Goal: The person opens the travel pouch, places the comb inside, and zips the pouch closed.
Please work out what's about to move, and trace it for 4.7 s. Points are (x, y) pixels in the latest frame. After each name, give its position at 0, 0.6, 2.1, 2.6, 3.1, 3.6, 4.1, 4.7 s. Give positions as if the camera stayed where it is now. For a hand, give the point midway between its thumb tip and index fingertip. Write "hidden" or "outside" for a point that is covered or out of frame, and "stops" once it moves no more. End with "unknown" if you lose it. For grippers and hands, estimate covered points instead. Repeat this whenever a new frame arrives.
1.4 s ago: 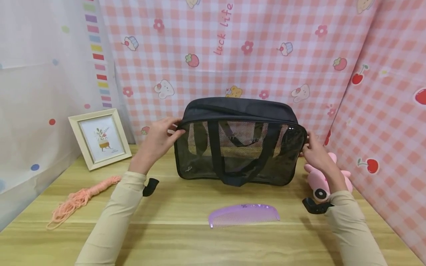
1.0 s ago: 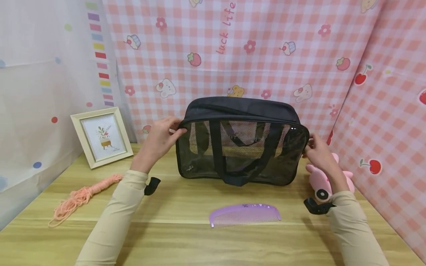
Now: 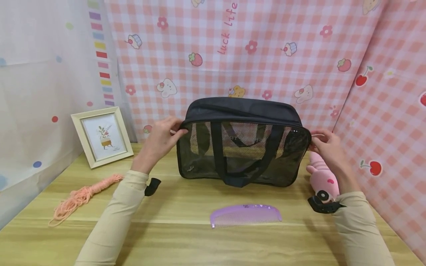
right hand: (303, 135) (304, 132) (302, 120) (302, 117) (297, 114) (291, 111) (290, 109) (283, 106)

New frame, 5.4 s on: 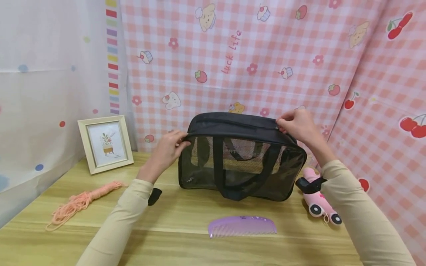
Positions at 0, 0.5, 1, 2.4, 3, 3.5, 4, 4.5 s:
right hand: (273, 122) (262, 119) (253, 117) (234, 114) (226, 114) (223, 118) (233, 118) (253, 126)

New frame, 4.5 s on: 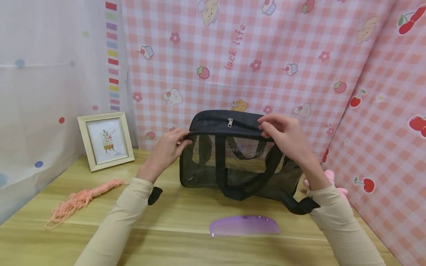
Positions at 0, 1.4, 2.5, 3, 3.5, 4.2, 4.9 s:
purple comb: (244, 225) (244, 225) (244, 225) (243, 226) (241, 225) (242, 224) (250, 207)
right hand: (256, 124) (255, 209) (255, 218) (255, 221) (255, 224) (257, 223) (264, 208)

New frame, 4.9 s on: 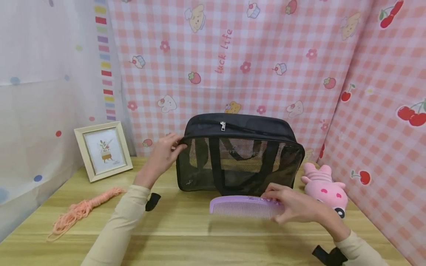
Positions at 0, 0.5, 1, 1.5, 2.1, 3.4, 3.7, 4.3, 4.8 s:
purple comb: (247, 206) (247, 188) (246, 160) (256, 123) (257, 131) (254, 133) (257, 133) (264, 136) (240, 179)
right hand: (262, 207) (262, 190) (262, 164) (270, 132) (272, 135) (270, 134) (275, 134) (280, 135) (277, 137)

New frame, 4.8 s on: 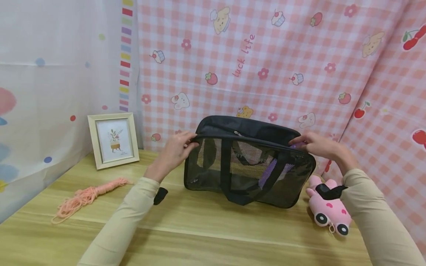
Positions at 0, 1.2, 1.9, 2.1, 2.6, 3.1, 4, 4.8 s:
right hand: (288, 146) (280, 134) (249, 124) (239, 126) (226, 128) (228, 133) (234, 133) (236, 129)

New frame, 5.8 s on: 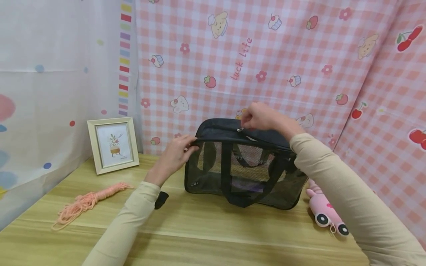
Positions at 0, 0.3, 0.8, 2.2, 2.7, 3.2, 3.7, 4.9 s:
right hand: (240, 128) (243, 129) (248, 131) (264, 136) (269, 138) (271, 140) (278, 142) (294, 144)

